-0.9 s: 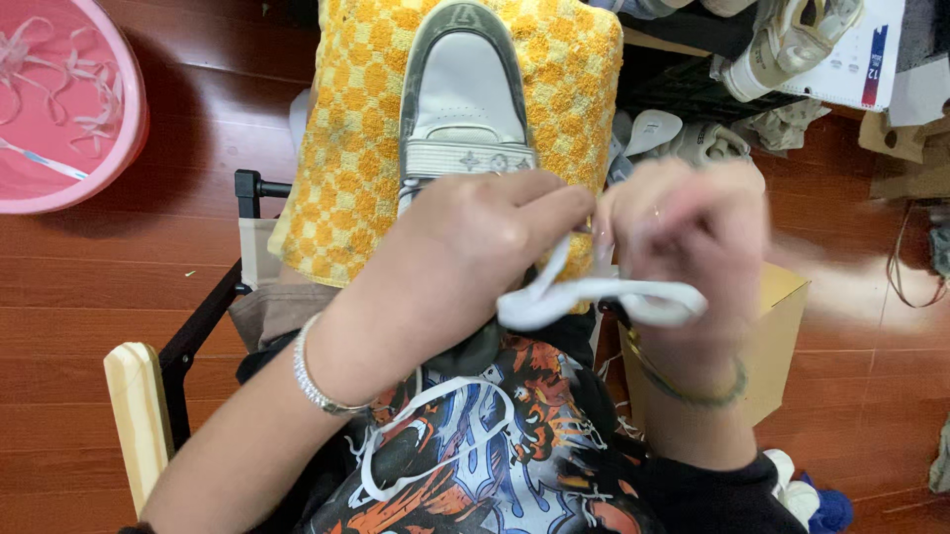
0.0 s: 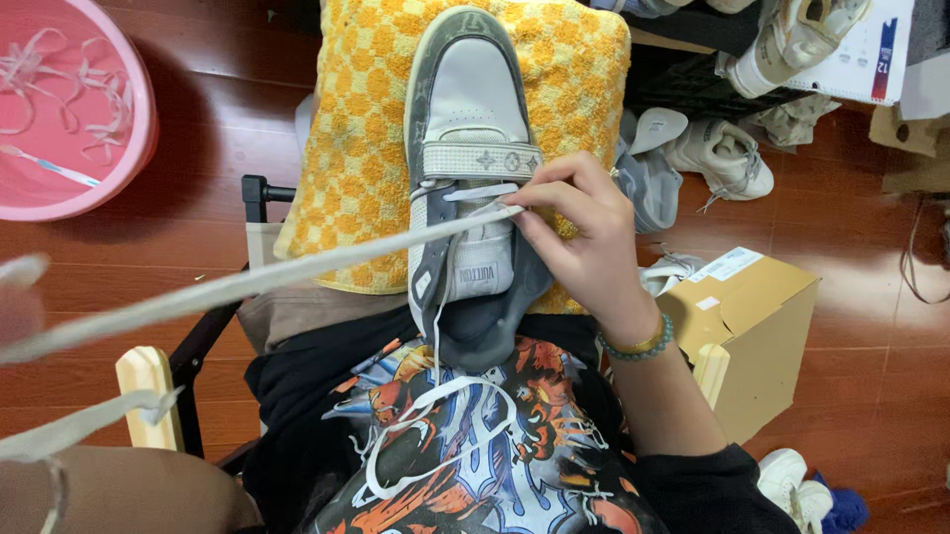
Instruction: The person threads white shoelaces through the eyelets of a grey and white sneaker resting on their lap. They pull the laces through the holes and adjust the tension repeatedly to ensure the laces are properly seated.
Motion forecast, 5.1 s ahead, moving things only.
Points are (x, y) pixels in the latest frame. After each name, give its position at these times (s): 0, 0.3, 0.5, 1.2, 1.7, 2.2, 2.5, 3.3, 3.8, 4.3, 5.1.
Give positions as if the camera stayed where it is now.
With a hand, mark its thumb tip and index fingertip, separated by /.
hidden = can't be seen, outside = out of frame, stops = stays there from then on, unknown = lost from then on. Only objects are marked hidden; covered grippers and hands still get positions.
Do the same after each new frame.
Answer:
white shoelace: (401, 242) (420, 202) (479, 273) (513, 310) (520, 312) (516, 314) (508, 302) (484, 307) (512, 309) (518, 302) (518, 294)
grey and white sneaker: (475, 185) (479, 181) (479, 181) (485, 171) (488, 178) (489, 177) (485, 172) (483, 168) (489, 176) (501, 171) (512, 167)
left hand: (336, 315)/(358, 291) (372, 330)/(400, 305) (282, 305)/(313, 280) (482, 241)/(475, 236) (476, 240)/(497, 204) (477, 237)/(485, 216) (478, 240)/(492, 206) (493, 233)/(488, 197) (486, 240)/(499, 208) (504, 209)/(494, 197) (508, 212)/(499, 199)
right hand: (522, 215)/(516, 197) (570, 193)/(574, 181) (618, 187)/(619, 188) (554, 330)/(548, 317) (575, 326)/(555, 319) (538, 296)/(523, 262) (523, 259)/(518, 214) (516, 235)/(519, 189) (530, 248)/(519, 200) (526, 271)/(535, 240) (523, 260)/(526, 207)

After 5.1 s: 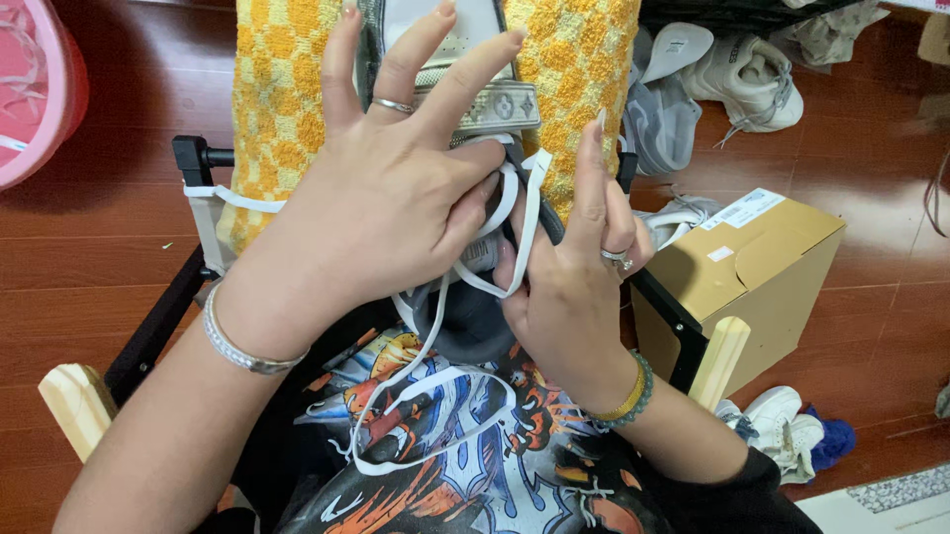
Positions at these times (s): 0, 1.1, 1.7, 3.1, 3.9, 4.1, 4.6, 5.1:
white shoelace: (497, 292) (496, 293) (509, 302) (497, 303) (531, 234) (548, 222) (559, 345) (498, 345)
grey and white sneaker: (490, 133) (491, 126) (490, 175) (485, 175) (486, 176) (487, 172) (448, 159) (448, 159)
left hand: (484, 195)/(474, 178) (466, 199)/(464, 152) (461, 190)/(458, 160) (446, 197)/(464, 165) (450, 189)/(521, 102) (453, 191)/(518, 100) (472, 311)/(483, 276) (433, 371)/(427, 360)
right hand: (507, 244)/(508, 183) (498, 246)/(499, 195) (531, 437)/(527, 407) (454, 344)/(478, 309) (572, 147)/(563, 156) (642, 146)/(619, 160) (610, 298)/(607, 293) (570, 399)/(564, 339)

